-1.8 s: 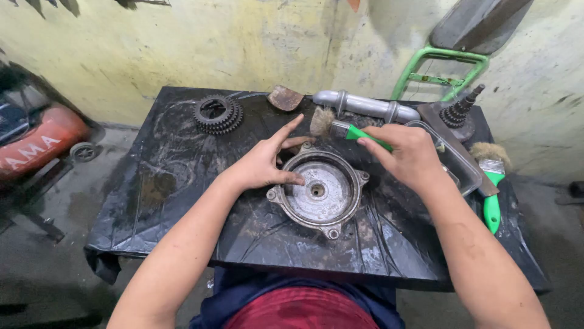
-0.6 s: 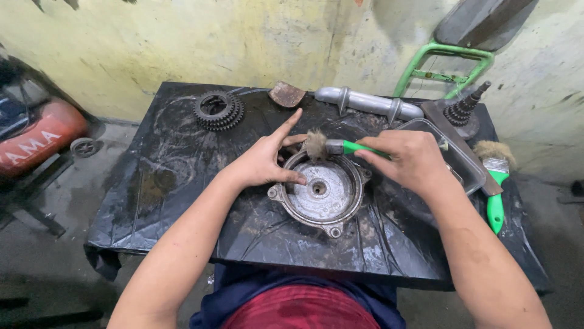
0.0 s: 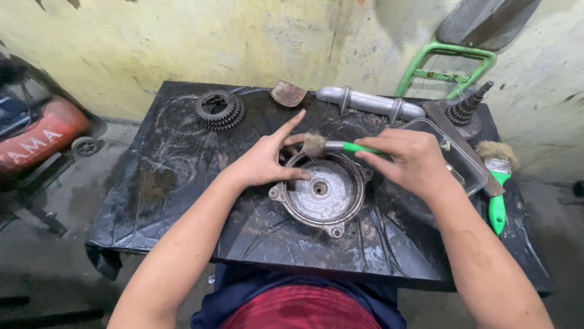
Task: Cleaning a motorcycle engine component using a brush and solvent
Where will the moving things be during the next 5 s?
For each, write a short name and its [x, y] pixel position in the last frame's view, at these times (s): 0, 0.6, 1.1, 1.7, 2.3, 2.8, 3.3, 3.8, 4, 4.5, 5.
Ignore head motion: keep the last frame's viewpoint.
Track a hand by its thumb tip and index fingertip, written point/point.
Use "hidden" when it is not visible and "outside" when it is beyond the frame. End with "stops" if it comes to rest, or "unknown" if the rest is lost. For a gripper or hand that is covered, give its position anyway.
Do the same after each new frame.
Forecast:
green-handled paintbrush: [349, 146] [349, 149] [351, 144] [356, 147] [355, 151] [357, 148] [349, 153] [364, 140] [358, 147] [359, 145] [354, 161]
left hand: [306, 181]/[303, 113] [304, 154]/[309, 119] [310, 162]/[321, 129] [305, 166]/[309, 114] [303, 170]/[309, 116] [291, 178]/[308, 117] [294, 177]/[310, 115] [292, 176]/[306, 115] [296, 169]/[305, 113] [302, 165]/[307, 120] [307, 176]/[308, 150]
right hand: [358, 152]/[357, 146] [364, 158]/[362, 142] [358, 140]/[353, 137] [358, 146]/[356, 144] [353, 151]/[353, 149] [359, 147]/[357, 147] [349, 154]/[346, 150] [366, 139]/[362, 141] [357, 147]/[356, 148] [357, 149]/[355, 148] [352, 165]/[348, 166]

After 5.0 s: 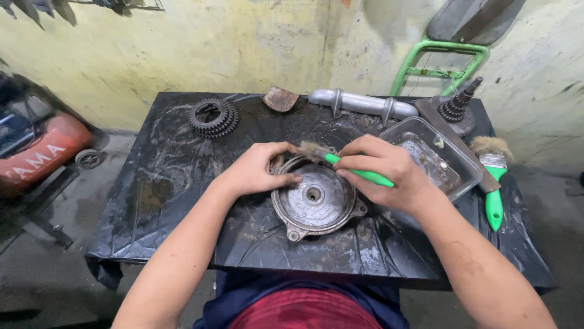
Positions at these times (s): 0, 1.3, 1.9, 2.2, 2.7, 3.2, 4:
green-handled paintbrush: [342, 164] [345, 161] [347, 140] [352, 136] [352, 151] [344, 148] [361, 135]
left hand: [300, 181]/[300, 155] [299, 176]/[303, 148] [296, 182]/[300, 161] [299, 170]/[307, 152] [297, 191]/[292, 118] [300, 187]/[294, 117] [299, 185]/[302, 131]
right hand: [340, 169]/[337, 170] [340, 156]/[340, 161] [349, 136]/[347, 137] [357, 131]/[354, 135] [355, 140]/[354, 149] [343, 143]/[340, 148] [368, 123]/[360, 134]

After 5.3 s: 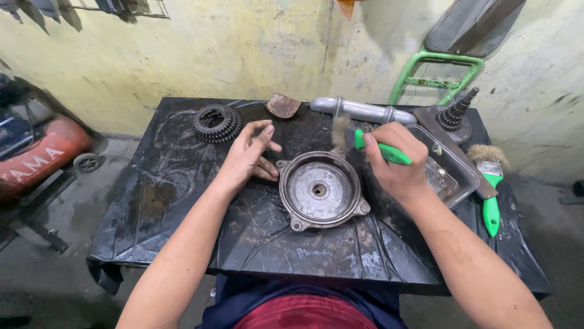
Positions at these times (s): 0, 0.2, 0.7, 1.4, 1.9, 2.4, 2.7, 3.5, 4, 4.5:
green-handled paintbrush: [367, 142] [369, 144] [351, 155] [360, 151] [367, 140] [364, 140] [347, 156] [344, 152] [347, 154] [329, 183]
left hand: [274, 128]/[272, 124] [271, 127]/[274, 118] [297, 193]/[296, 128] [304, 186]/[304, 134] [299, 179]/[300, 130] [304, 198]/[297, 130] [300, 187]/[294, 133] [299, 218]/[300, 133] stops
right hand: [369, 133]/[366, 145] [377, 130]/[368, 141] [350, 151]/[348, 156] [359, 144]/[359, 153] [372, 129]/[368, 139] [364, 131]/[363, 141] [348, 152]/[344, 155] [340, 154]/[340, 155] [344, 146]/[345, 155] [327, 175]/[331, 185]

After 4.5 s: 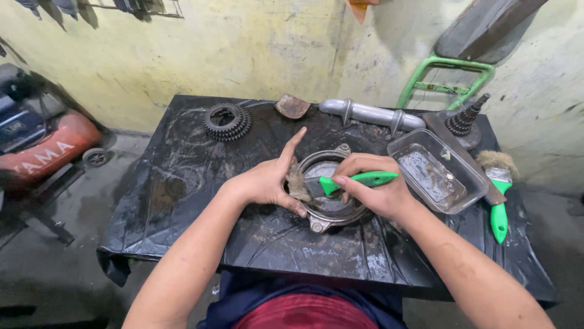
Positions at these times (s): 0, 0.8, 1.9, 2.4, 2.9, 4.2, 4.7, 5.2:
green-handled paintbrush: [338, 184] [333, 194] [336, 182] [346, 186] [348, 188] [354, 181] [350, 181] [359, 174]
left hand: [306, 217]/[305, 132] [303, 216]/[304, 164] [302, 213]/[305, 163] [302, 214]/[305, 163] [302, 213]/[306, 164] [304, 212]/[310, 158] stops
right hand: [335, 176]/[339, 186] [329, 187]/[332, 199] [332, 173]/[338, 187] [347, 165]/[347, 188] [349, 164]/[347, 185] [348, 162]/[360, 184] [341, 171]/[347, 172] [346, 166]/[360, 176]

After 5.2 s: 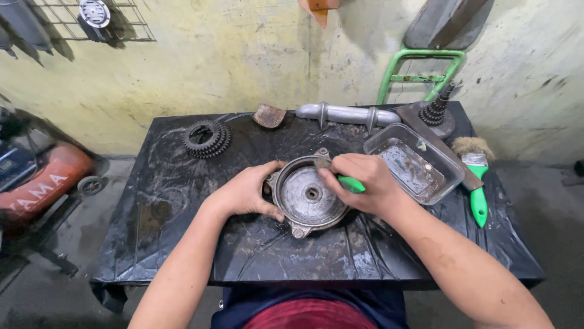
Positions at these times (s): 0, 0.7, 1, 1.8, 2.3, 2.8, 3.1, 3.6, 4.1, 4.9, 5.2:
green-handled paintbrush: [336, 176] [345, 184] [339, 172] [319, 150] [325, 156] [316, 171] [319, 174] [325, 174] [325, 185] [322, 166] [312, 182]
left hand: [289, 222]/[293, 165] [291, 187]/[293, 165] [291, 186]/[293, 167] [302, 142]/[317, 131] [307, 150]/[320, 139] [305, 144]/[316, 142] [308, 149]/[319, 144] [308, 145]/[321, 145] [309, 145]/[321, 145] [309, 143]/[317, 143] [307, 140]/[319, 147]
right hand: [322, 171]/[337, 179] [323, 177]/[340, 185] [322, 168]/[331, 170] [307, 139]/[317, 146] [323, 138]/[318, 144] [310, 159]/[307, 166] [313, 162]/[320, 176] [317, 157]/[330, 175] [314, 165]/[319, 186] [316, 152]/[324, 168] [303, 185]/[305, 187]

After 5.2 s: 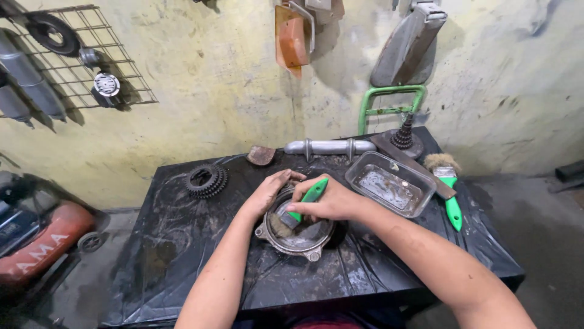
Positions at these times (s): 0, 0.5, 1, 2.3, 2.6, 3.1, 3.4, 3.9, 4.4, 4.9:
green-handled paintbrush: [299, 207] [313, 200] [310, 192] [310, 201] [313, 190] [303, 194] [310, 195] [309, 214] [307, 218] [314, 208]
left hand: [294, 172]/[306, 177] [294, 173]/[305, 177] [295, 176]/[304, 174] [294, 176]/[303, 174] [293, 175]/[302, 174] [284, 166]/[306, 176] [284, 166]/[305, 176] [286, 167]/[303, 176] stops
right hand: [291, 211]/[294, 212] [300, 192]/[308, 201] [300, 190]/[307, 197] [300, 197]/[309, 205] [304, 186]/[312, 193] [293, 195]/[294, 197] [300, 194]/[315, 198] [293, 206]/[298, 217] [293, 211]/[298, 222] [298, 199]/[303, 211]

